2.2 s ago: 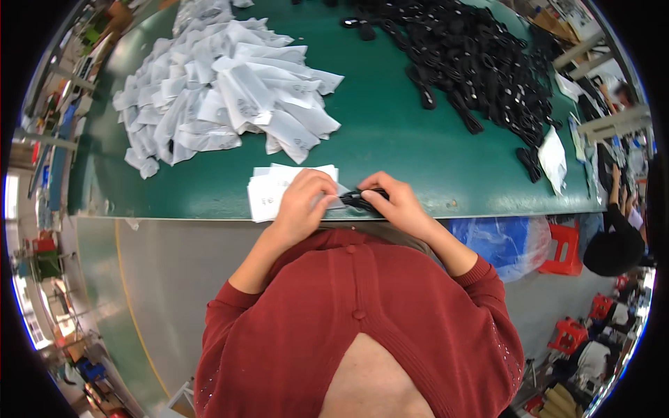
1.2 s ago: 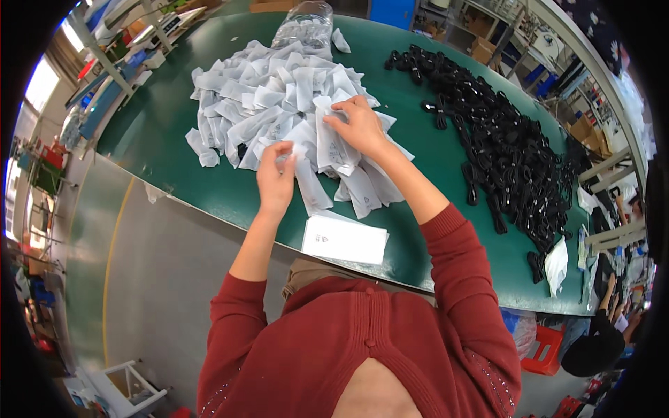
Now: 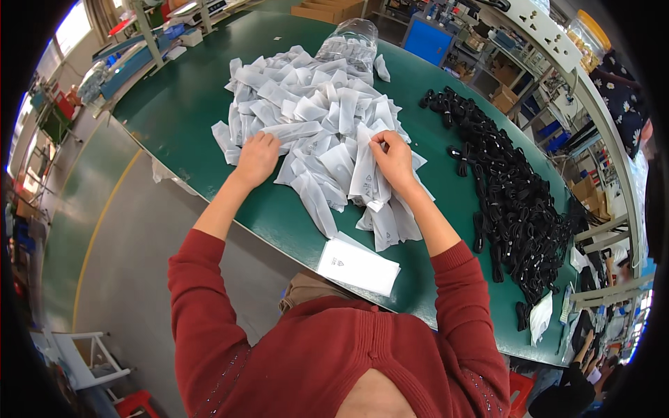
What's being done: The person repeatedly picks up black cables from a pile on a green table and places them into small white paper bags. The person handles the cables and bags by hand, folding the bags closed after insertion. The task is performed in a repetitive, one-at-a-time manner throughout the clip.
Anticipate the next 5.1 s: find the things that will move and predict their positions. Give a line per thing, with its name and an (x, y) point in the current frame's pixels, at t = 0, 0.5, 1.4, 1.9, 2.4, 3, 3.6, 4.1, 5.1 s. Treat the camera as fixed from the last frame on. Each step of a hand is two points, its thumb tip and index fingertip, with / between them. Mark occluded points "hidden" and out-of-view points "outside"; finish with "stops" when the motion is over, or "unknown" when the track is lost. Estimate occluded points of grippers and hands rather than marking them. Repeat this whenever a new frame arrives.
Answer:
pile of filled white bags: (311, 127) (320, 129) (329, 130) (334, 130) (323, 134) (324, 128) (313, 124) (297, 116) (277, 81)
left hand: (275, 150)/(275, 146) (280, 118)/(281, 116) (312, 95)/(317, 91) (321, 85)/(325, 83) (319, 91)/(318, 86) (377, 178)/(386, 156) (356, 217)/(373, 203) (307, 177)/(319, 162) (241, 125)/(226, 94)
right hand: (371, 145)/(375, 143) (379, 135)/(383, 134) (307, 146)/(322, 119) (334, 139)/(332, 130) (369, 146)/(373, 147) (399, 102)/(397, 101) (371, 192)/(384, 160) (325, 155)/(337, 123) (287, 83)/(291, 72)

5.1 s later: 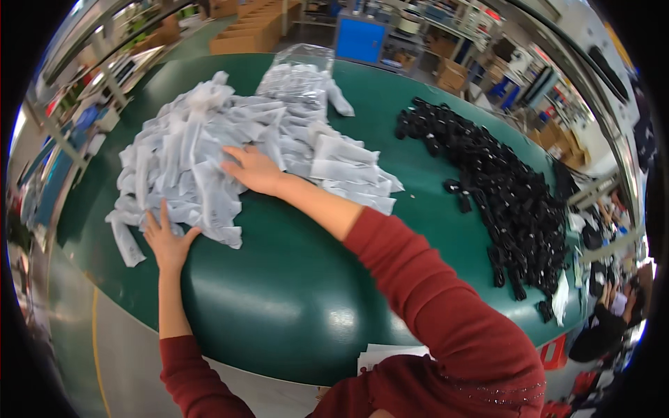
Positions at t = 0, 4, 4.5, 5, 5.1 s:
pile of filled white bags: (214, 152) (240, 169) stops
pile of black cables: (502, 188) (484, 232) (506, 245) (523, 271) (523, 271)
left hand: (195, 229)/(161, 199) (167, 225)/(150, 214) (347, 370)/(315, 313) (386, 369)/(404, 349) (402, 368)/(415, 352)
right hand: (228, 165)/(228, 146) (464, 186)/(462, 170) (399, 270)/(390, 243) (458, 284)/(454, 277) (460, 307)/(457, 300)

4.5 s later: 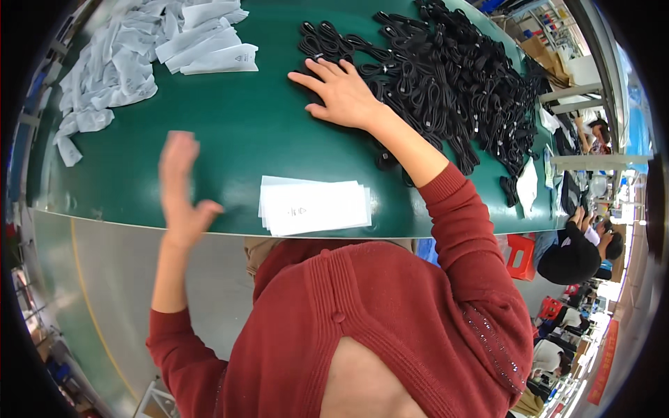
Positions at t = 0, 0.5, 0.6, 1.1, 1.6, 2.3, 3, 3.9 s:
pile of black cables: (439, 78) (466, 112) stops
coiled black cable: hidden (368, 114) (367, 125) (379, 199) (375, 214) (372, 203) hidden hidden
small white bag: hidden (323, 202) (323, 202) (304, 203) (312, 205) (356, 214) (280, 62) (280, 62)
coiled black cable: hidden hidden hidden (406, 154) (406, 154) (406, 154) (406, 164) (376, 214)
small white bag: hidden hidden hidden hidden hidden hidden (307, 204) (321, 200)
left hand: (227, 204)/(193, 139) (300, 222)/(314, 193) (317, 220)/(325, 195) (343, 203)/(341, 201) (338, 197)/(337, 196) (348, 188)/(350, 189) (346, 209)/(347, 193) (353, 210)/(354, 209)
right hand: (310, 107)/(292, 74) (373, 112)/(371, 107) (380, 141)/(377, 135) (388, 212)/(391, 202) (385, 222)/(387, 212) (369, 210)/(370, 189) (398, 178)/(412, 165) (372, 201)/(361, 201)

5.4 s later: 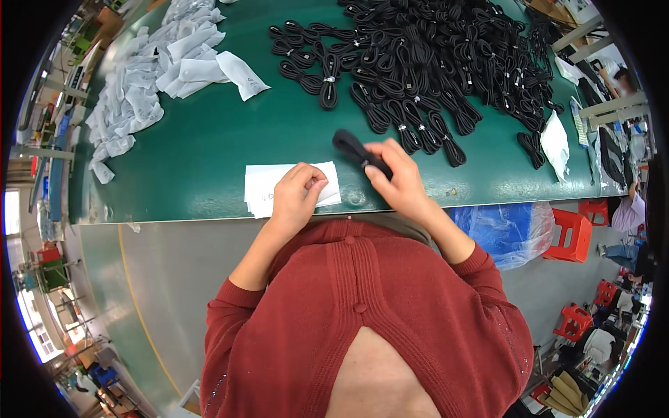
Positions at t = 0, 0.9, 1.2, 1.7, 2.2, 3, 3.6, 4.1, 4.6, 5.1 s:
coiled black cable: (361, 155) (341, 182) (346, 170) (340, 171) (356, 171) (351, 173) hidden hidden hidden hidden
small white bag: (287, 185) (306, 179) (290, 160) (297, 172) (310, 170) (302, 169) (272, 117) (233, 92) stops
coiled black cable: (369, 108) (369, 108) (369, 108) (369, 108) (369, 108) (369, 108) (369, 108) (360, 126) (355, 183) (363, 196)
small white bag: hidden hidden hidden hidden hidden hidden (291, 187) (291, 187) (291, 186) (309, 176)
left hand: (323, 183)/(319, 182) (311, 170)/(308, 169) (313, 174)/(309, 171) (288, 160)/(284, 160) (310, 163)/(306, 161) (319, 173)/(315, 171) (231, 99)/(236, 97) (327, 188)/(326, 173) (320, 180)/(316, 179) (330, 194)/(329, 191)
right hand: (370, 170)/(367, 149) (348, 192)/(338, 179) (346, 172)/(341, 158) (358, 179)/(357, 165) (372, 183)/(376, 169) (362, 171)/(362, 164) (351, 139)/(354, 115) (365, 140)/(367, 124) (371, 191)/(362, 173) (362, 184)/(356, 181)

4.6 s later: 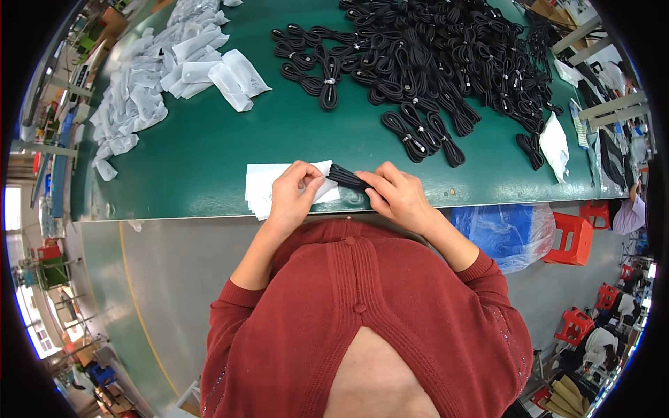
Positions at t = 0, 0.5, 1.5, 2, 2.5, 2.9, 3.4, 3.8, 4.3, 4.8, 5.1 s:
coiled black cable: (353, 181) (362, 195) hidden hidden hidden hidden hidden hidden hidden hidden hidden
small white bag: (291, 185) (309, 174) (222, 82) (214, 92) stops
coiled black cable: (403, 137) (403, 137) (403, 133) (360, 169) (363, 197) (349, 181) hidden hidden hidden hidden hidden
small white bag: hidden hidden (295, 185) (289, 185) (300, 192) (314, 187) (234, 87) stops
coiled black cable: (420, 129) (420, 129) (420, 129) (420, 129) (420, 129) (420, 129) (413, 134) (367, 164) (358, 187) (359, 186) (305, 108)
small white bag: hidden hidden hidden hidden hidden hidden (302, 184) (289, 185) (294, 187) (324, 189) (300, 121)
left hand: (319, 181)/(316, 179) (329, 194)/(328, 190) (226, 85)/(214, 72) (325, 183)/(323, 180) (326, 190)/(324, 187) (323, 178)/(319, 176) (282, 138)/(278, 128) (328, 182)/(326, 177) (328, 183)/(325, 181) (327, 177)/(324, 173) (282, 120)/(281, 122)
right hand: (370, 190)/(361, 173) (361, 184)/(356, 182) (406, 153)/(414, 136) (374, 179)/(375, 171) (366, 188)/(365, 198) (342, 198)/(337, 172) (415, 148)/(420, 130) (371, 170)/(371, 156) (366, 195)/(360, 180) (341, 194)/(339, 176) (404, 148)/(407, 134)

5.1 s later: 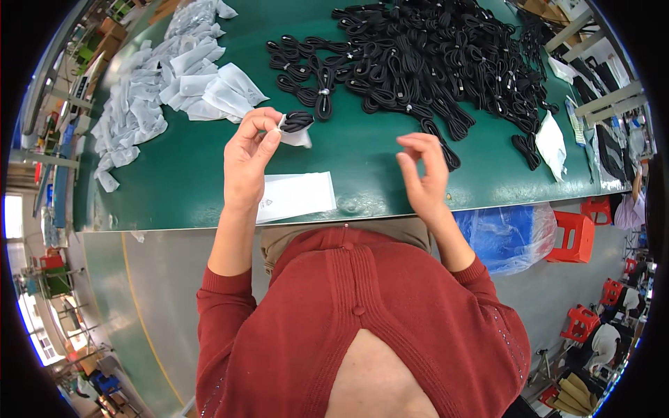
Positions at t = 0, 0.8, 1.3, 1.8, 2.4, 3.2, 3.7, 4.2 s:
small white bag: (294, 134) (257, 127) (196, 106) stops
coiled black cable: (442, 144) (429, 145) (372, 169) (348, 191) (357, 203) hidden hidden hidden
small white bag: (295, 195) (295, 195) (295, 195) (289, 196) (300, 203) (223, 112) stops
coiled black cable: hidden hidden hidden hidden (366, 89) (372, 96) (355, 182) (355, 197)
left hand: (277, 132)/(276, 134) (236, 92)/(246, 90) (318, 194)/(317, 184) (318, 191)/(315, 188) (325, 202)/(324, 201) (299, 170)/(296, 157) (320, 191)/(317, 189) (319, 195)/(318, 194)
right hand: (398, 156)/(401, 141) (437, 156)/(439, 144) (379, 178)/(377, 157) (363, 200)/(350, 182) (355, 190)/(346, 196) (376, 110)/(383, 94) (368, 192)/(367, 176) (365, 199)/(363, 192)

